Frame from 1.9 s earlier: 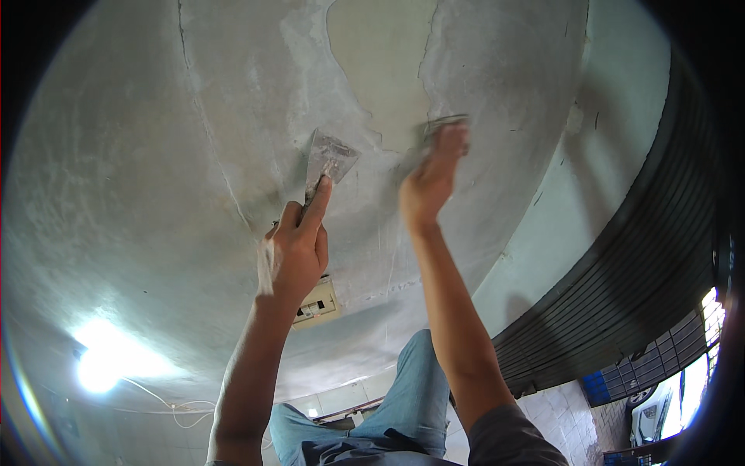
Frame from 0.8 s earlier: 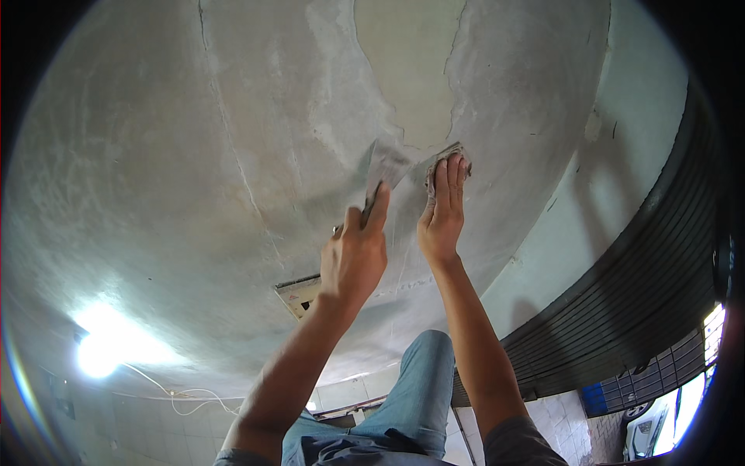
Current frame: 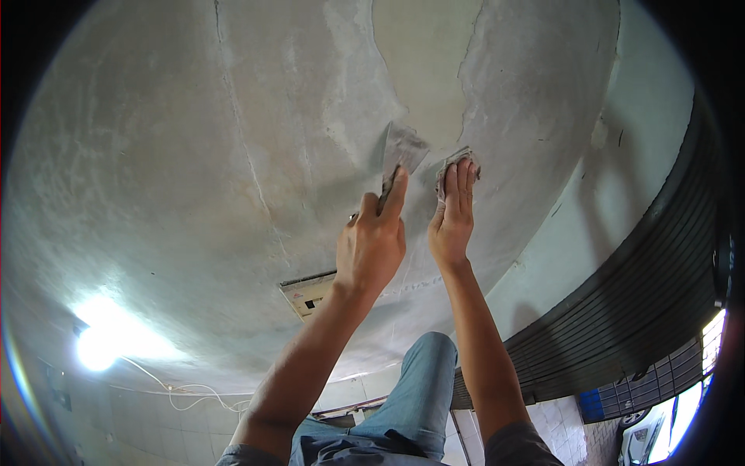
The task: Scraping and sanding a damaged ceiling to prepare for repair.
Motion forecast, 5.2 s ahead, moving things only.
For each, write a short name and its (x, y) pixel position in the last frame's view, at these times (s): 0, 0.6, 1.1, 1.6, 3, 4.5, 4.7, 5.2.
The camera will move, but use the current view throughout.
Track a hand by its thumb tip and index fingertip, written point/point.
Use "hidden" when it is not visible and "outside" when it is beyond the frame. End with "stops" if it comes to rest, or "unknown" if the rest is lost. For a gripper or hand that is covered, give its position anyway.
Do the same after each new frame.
metal putty knife: (400, 158) (391, 166) (366, 137) (317, 88) (363, 16) (374, 174) (352, 204) (344, 199)
folded sandpaper: (458, 169) (455, 172) (427, 178) outside outside (525, 94) (421, 163) (400, 177)
left hand: (389, 219)/(401, 174) (384, 221)/(393, 174) (348, 201)/(361, 150) (308, 156)/(318, 99) (333, 90)/(355, 33) (352, 233)/(370, 191) (338, 255)/(353, 217) (327, 249)/(344, 210)
right hand: (451, 197)/(451, 166) (444, 188)/(460, 163) (410, 195)/(421, 168) outside outside (506, 124)/(514, 98) (439, 179)/(443, 149) (416, 197)/(413, 162)

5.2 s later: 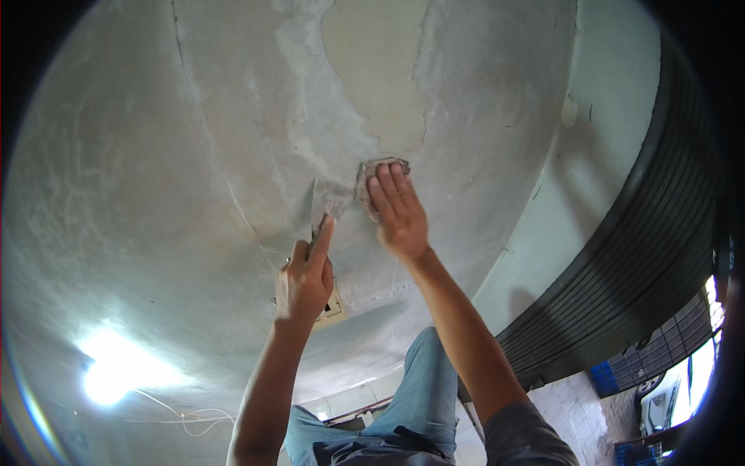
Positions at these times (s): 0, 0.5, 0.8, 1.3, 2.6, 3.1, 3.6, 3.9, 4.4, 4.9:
metal putty knife: (328, 209) (332, 200) (345, 196) (374, 176) (361, 303) (400, 306) (490, 223) (529, 144) (544, 124) (538, 126)
folded sandpaper: (380, 182) (392, 176) (506, 143) (483, 75) (401, 308) (574, 201) (581, 94) (588, 113) (581, 143) (568, 159)
left hand: (318, 258)/(329, 219) (322, 250)/(337, 212) (330, 247)/(346, 209) (358, 225)/(375, 187) (361, 333)/(348, 300) (394, 332)/(391, 320) (472, 254)/(475, 226) (512, 169)/(520, 147) (520, 142)/(527, 126) (524, 144)/(531, 130)
right hand: (398, 198)/(390, 165) (406, 190)/(402, 164) (482, 150)/(499, 129) (473, 98)/(489, 69) (415, 307)/(402, 300) (575, 195)/(571, 194) (581, 109)/(579, 91) (595, 125)/(591, 106) (579, 141)/(573, 123) (576, 157)/(571, 142)

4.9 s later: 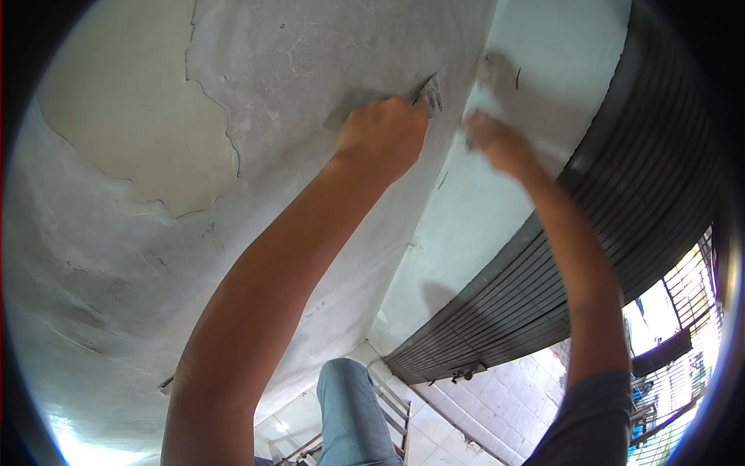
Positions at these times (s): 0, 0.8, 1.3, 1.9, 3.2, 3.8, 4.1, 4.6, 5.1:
metal putty knife: (428, 98) (415, 97) (421, 96) hidden (422, 105) (414, 105) (433, 117) (490, 111) (500, 80)
folded sandpaper: (471, 129) (498, 29) (476, 94) (448, 165) (525, 43) (504, 60) (506, 100) (557, 43) (554, 43)
left hand: (408, 126)/(418, 104) (396, 125)/(407, 104) (397, 119)/(408, 102) (396, 108)/(384, 96) (395, 130)/(406, 111) (391, 130)/(404, 112) (420, 142)/(426, 118) (480, 134)/(481, 115) (501, 107)/(496, 90)
right hand: (482, 126)/(474, 108) (504, 51)/(498, 32) (480, 119)/(473, 95) (455, 173)/(449, 152) (525, 67)/(521, 44) (506, 86)/(497, 64) (519, 115)/(510, 92) (576, 63)/(563, 42) (575, 63)/(562, 40)

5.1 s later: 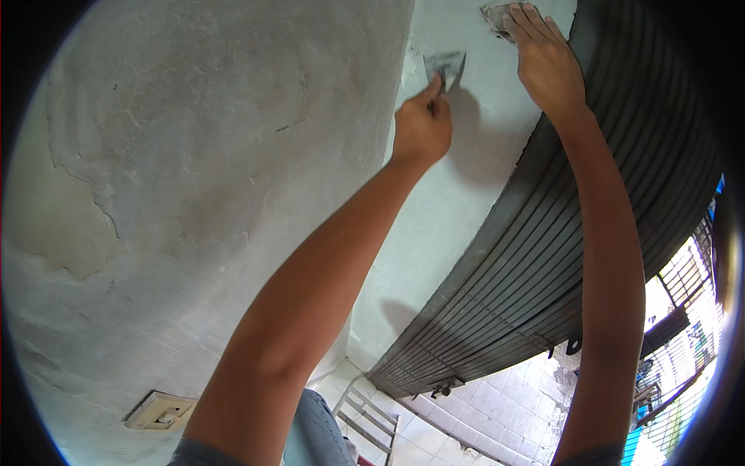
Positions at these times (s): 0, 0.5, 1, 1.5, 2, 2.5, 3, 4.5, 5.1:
metal putty knife: (442, 73) (432, 127) (308, 324) (246, 377) (218, 399) (225, 432) (220, 439) (131, 402) (141, 394)
folded sandpaper: (504, 21) (498, 17) (403, 168) (399, 156) (388, 330) (398, 405) (340, 352) hidden (63, 355)
left hand: (445, 104)/(441, 86) (429, 157)/(425, 136) (296, 354)/(298, 327) (240, 408)/(238, 382) (221, 431)/(215, 406) (236, 456)/(212, 432) (227, 462)/(217, 452) (159, 419)/(129, 411) (172, 416)/(142, 407)
right hand: (531, 40)/(513, 16) (505, 35)/(496, 11) (405, 174)/(402, 151) (400, 171)/(398, 151) (391, 331)/(389, 329) (406, 400)/(400, 394) (353, 354)/(345, 344) unknown

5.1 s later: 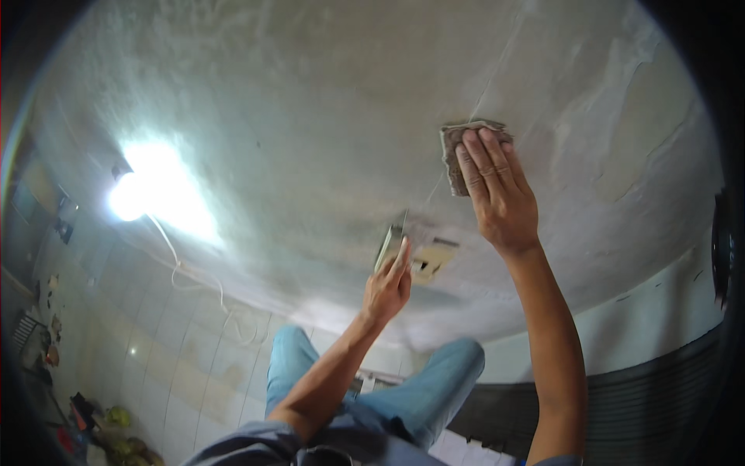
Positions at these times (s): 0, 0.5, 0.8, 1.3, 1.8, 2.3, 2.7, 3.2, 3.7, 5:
metal putty knife: (413, 233) (415, 223) (456, 132) (481, 64) (483, 5) (483, 4) outside hidden outside (609, 19)
folded sandpaper: (471, 154) (459, 162) hidden hidden hidden hidden hidden hidden hidden (677, 125)
left hand: (408, 269)/(406, 239) (404, 257)/(405, 229) (440, 185)/(443, 142) (456, 122)/(468, 70) (451, 62)/(472, 9) (449, 45)/(469, 1) outside unknown

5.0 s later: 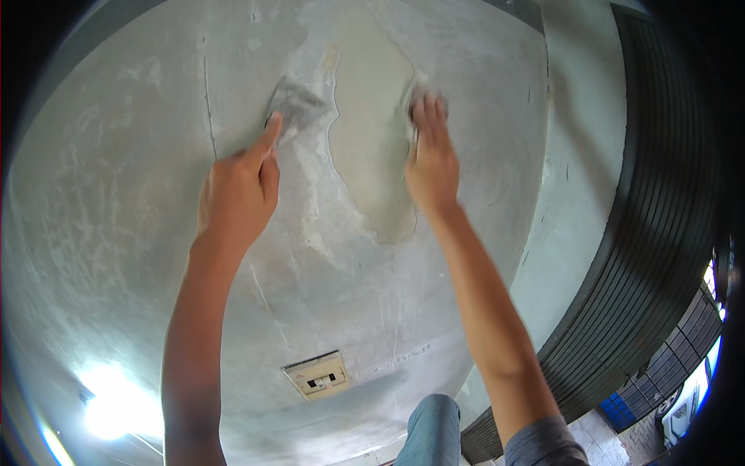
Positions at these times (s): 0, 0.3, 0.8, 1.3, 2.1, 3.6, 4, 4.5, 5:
metal putty knife: (290, 112) (292, 157) (310, 166) (331, 211) (332, 257) (327, 248) (329, 248) (335, 246) (330, 241)
folded sandpaper: (423, 107) (414, 172) (423, 162) (422, 202) (395, 260) (397, 253) (402, 256) (379, 234) (381, 235)
left hand: (268, 159)/(278, 121) (273, 206)/(281, 165) (293, 219)/(302, 179) (314, 257)/(322, 217) (319, 295)/(322, 263) (315, 291)/(317, 258) (317, 293)/(320, 258) (319, 293)/(326, 259) (317, 286)/(325, 251)
right hand: (423, 147)/(420, 112) (415, 201)/(411, 170) (423, 191)/(422, 162) (413, 229)/(416, 202) (396, 274)/(395, 250) (396, 268)/(384, 245) (399, 271)/(387, 248) (384, 261)/(373, 236) (390, 264)/(377, 240)

